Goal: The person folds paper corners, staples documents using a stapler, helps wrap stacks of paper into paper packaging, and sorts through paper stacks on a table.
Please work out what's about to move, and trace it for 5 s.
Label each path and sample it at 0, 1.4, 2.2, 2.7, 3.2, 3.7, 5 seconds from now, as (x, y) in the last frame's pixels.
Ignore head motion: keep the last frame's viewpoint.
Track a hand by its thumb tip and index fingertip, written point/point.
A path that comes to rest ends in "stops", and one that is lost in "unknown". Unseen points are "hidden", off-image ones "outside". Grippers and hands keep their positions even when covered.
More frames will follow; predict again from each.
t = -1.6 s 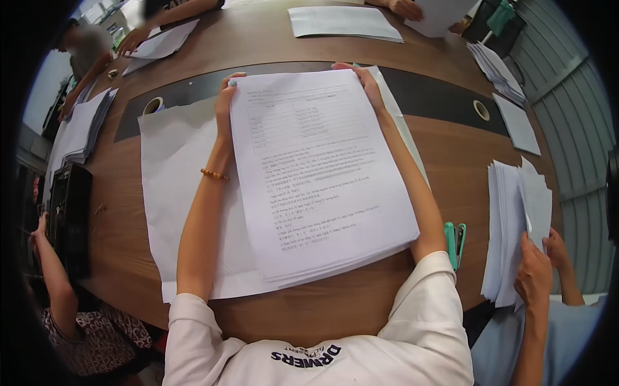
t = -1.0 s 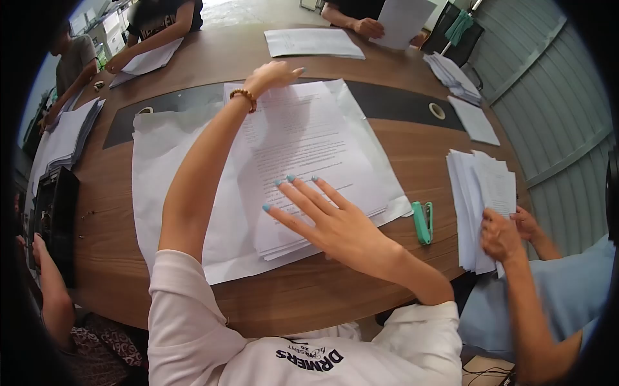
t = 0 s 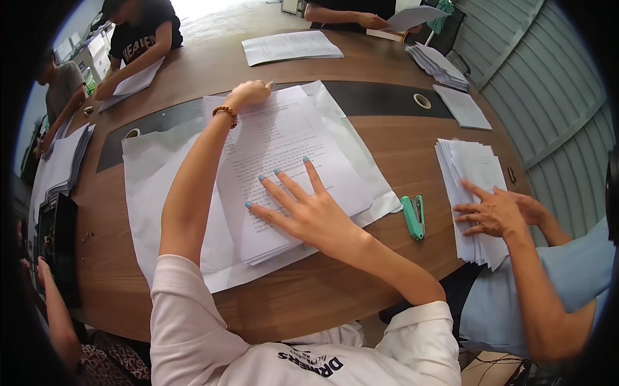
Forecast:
stack of printed papers: (287, 164) (266, 184) (311, 163) stops
green and white A4 paper wrapper: (213, 212) (168, 202) (269, 176) (269, 175) (265, 178) (257, 187) (266, 187)
left hand: (273, 83)/(260, 92) (126, 164)/(143, 157) (269, 139)/(274, 119) (276, 151)/(276, 131) (234, 121)/(223, 96) (242, 125)/(228, 99) (275, 127)/(249, 99)
right hand: (287, 216)/(255, 205) (225, 151)/(217, 126) (246, 154)/(238, 134) (266, 116)/(266, 118) (271, 121)/(270, 123) (257, 200)/(258, 155) (344, 273)/(341, 266)

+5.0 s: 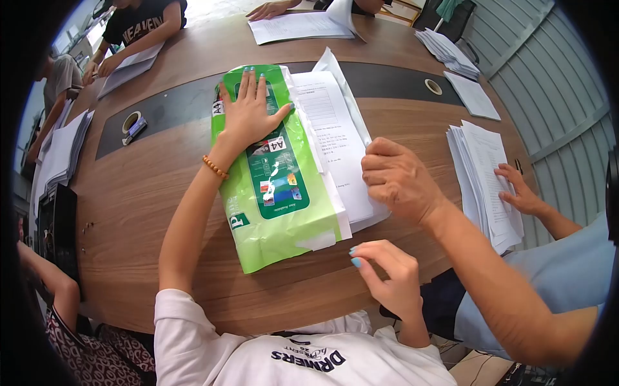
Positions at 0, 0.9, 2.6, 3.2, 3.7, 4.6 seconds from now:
green and white A4 paper wrapper: (276, 169) (287, 164) (520, 142) stops
right hand: (361, 259)/(359, 253) (336, 276)/(337, 270) unknown

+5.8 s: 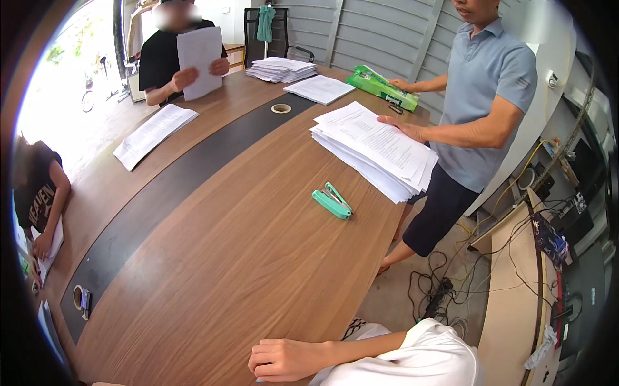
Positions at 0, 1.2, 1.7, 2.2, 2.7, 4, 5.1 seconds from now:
teal stapler: (332, 202) (246, 371) (244, 381) (357, 219) hidden (329, 209) (329, 209)
thick uneven stack of printed papers: (375, 148) (375, 148) (375, 148) (375, 148) (237, 229) (189, 284) (185, 291)
right hand: (261, 379)/(267, 372) (269, 368)/(252, 359) (287, 371)/(265, 363) (377, 227)/(361, 207) (292, 176)/(283, 184) (255, 163)/(245, 176) (246, 220)/(235, 218)

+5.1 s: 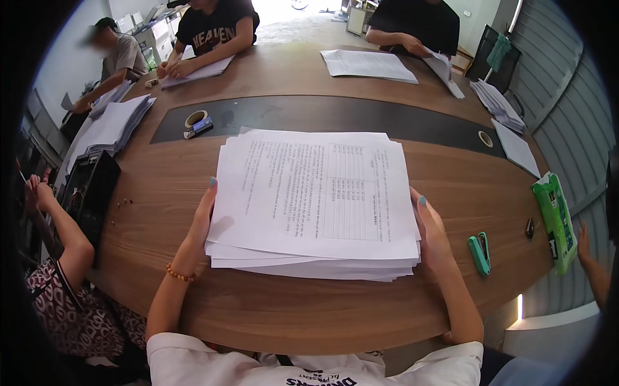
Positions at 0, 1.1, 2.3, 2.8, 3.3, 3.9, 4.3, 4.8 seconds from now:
thick uneven stack of printed papers: (312, 201) (318, 192) (308, 131) (310, 108) (315, 131) (314, 130) (310, 104) (309, 148)
left hand: (213, 181)/(237, 181) (228, 189)/(232, 175) (204, 146)/(191, 127) (216, 151)/(196, 126) (217, 156)/(208, 136) (206, 149)/(168, 125) (190, 148)/(137, 132) (215, 176)/(174, 148)
right hand: (419, 200)/(404, 189) (386, 191)/(385, 177) (394, 162)/(406, 140) (397, 155)/(408, 135) (391, 166)/(398, 150) (402, 163)/(415, 142) (409, 153)/(418, 144) (387, 185)/(400, 164)

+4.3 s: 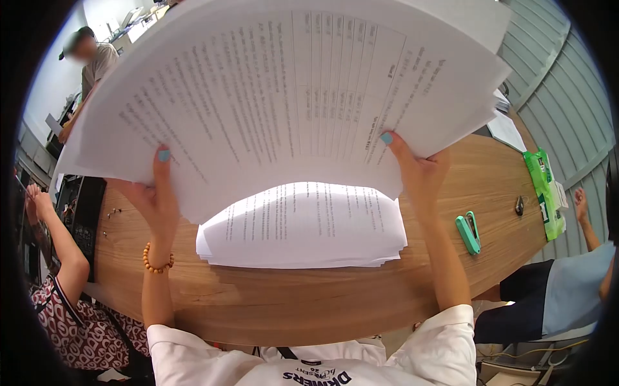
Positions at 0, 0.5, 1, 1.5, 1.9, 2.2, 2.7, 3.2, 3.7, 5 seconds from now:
thick uneven stack of printed papers: (280, 96) (285, 140) (286, 113) (294, 135) (292, 125) (288, 128) (301, 149) (295, 165) (299, 192) (312, 196)
left hand: (168, 152)/(116, 143) (195, 177)/(154, 153) (193, 158)/(176, 142) (193, 146)/(178, 127) (192, 151)/(167, 126) (186, 143)/(156, 111) (186, 173)/(140, 145) (195, 145)/(187, 122) (212, 151)/(205, 131) (350, 127)/(341, 129)
right hand: (384, 136)/(393, 127) (367, 170)/(378, 148) (366, 166)/(368, 148) (363, 154)/(371, 133) (364, 155)/(372, 134) (372, 147)/(378, 129) (383, 175)/(388, 159) (375, 159)/(373, 149) (366, 187)/(360, 182) (352, 255)/(332, 219)

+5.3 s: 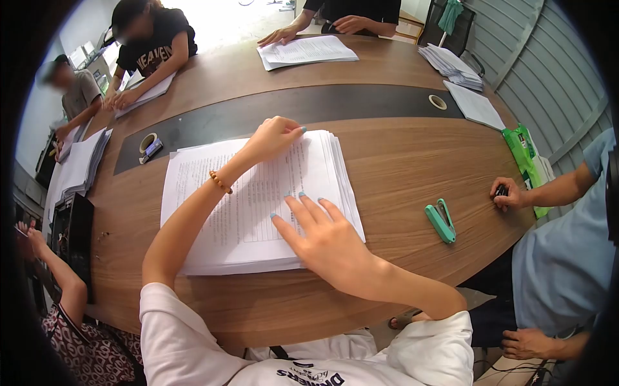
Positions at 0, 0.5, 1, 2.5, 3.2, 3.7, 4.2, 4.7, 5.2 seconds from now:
left hand: (302, 131)/(298, 131) (154, 118)/(173, 108) (157, 159)/(184, 150) (259, 124)/(258, 130) (276, 129)/(276, 127) (303, 140)/(315, 134) (308, 137)/(315, 133) (303, 145)/(307, 130) (300, 153)/(300, 120)
right hand: (307, 243)/(283, 215) (379, 137)/(361, 120) (349, 124)/(331, 115) (278, 276)/(254, 236) (266, 236)/(265, 192) (336, 183)/(348, 162) (344, 163)/(347, 150) (335, 163)/(338, 151) (318, 165)/(322, 144)

